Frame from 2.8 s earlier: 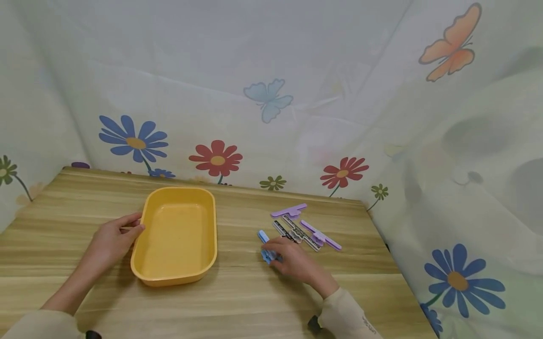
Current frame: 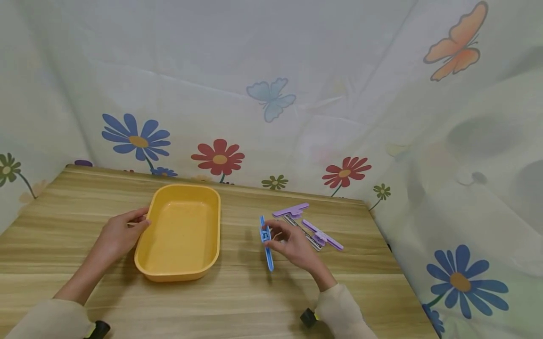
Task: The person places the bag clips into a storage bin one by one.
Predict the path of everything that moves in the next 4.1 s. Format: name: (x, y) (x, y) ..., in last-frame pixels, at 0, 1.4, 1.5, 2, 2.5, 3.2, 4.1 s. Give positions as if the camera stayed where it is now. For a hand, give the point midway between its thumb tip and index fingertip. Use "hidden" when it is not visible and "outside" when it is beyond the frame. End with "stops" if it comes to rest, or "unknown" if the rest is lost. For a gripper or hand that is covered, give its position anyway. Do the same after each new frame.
light blue bag clip: (266, 241) (240, 232) (236, 231) (219, 229) (199, 227) (178, 222) (166, 227)
right hand: (259, 232) (233, 221) (230, 221) (212, 220) (193, 216) (172, 209) (161, 214)

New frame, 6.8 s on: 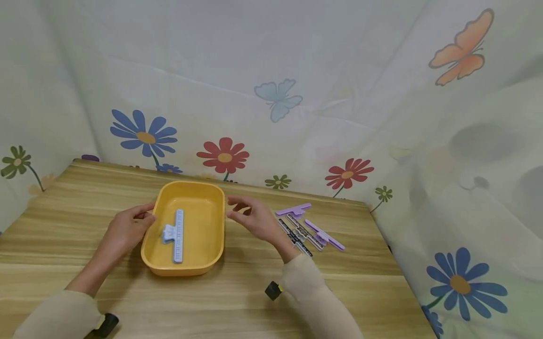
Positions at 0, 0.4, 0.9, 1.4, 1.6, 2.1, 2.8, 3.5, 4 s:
right hand: (223, 205) (237, 208) (259, 213) (278, 216) (285, 217) (297, 222) (305, 226) (293, 232) (285, 236)

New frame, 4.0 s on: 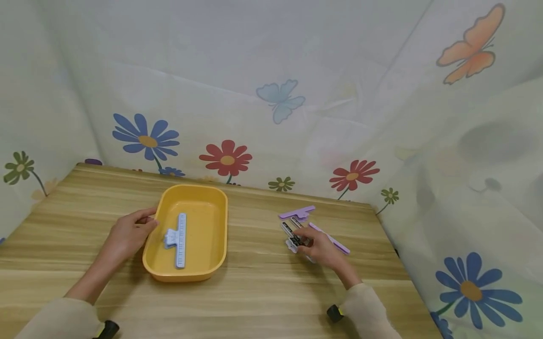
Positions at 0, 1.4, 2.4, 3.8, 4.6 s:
black and white bag clip: (294, 240) (293, 240) (292, 245) (305, 227) (300, 225)
right hand: (289, 239) (286, 242) (283, 239) (298, 217) (293, 216)

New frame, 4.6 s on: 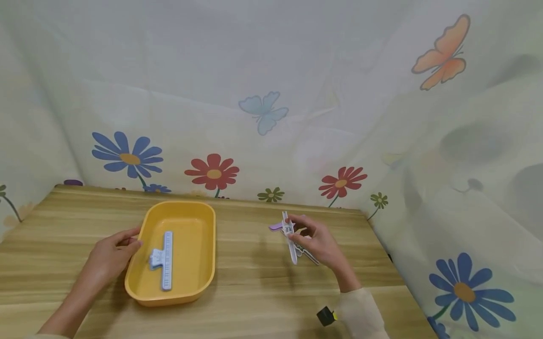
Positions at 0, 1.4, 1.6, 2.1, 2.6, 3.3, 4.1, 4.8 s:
black and white bag clip: (289, 235) (254, 237) (245, 237) (230, 235) (214, 236) (192, 241) (177, 256) (174, 258)
right hand: (283, 226) (245, 226) (239, 225) (222, 224) (207, 224) (183, 230) (169, 235) (174, 236)

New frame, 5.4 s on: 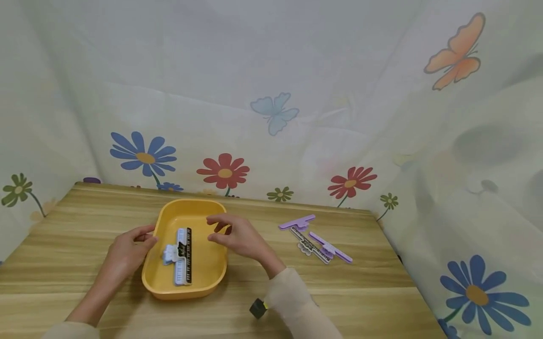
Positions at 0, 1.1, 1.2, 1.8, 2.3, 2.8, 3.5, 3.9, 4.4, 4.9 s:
right hand: (204, 228) (251, 225) (255, 225) (278, 228) (290, 231) (300, 232) (301, 239) stops

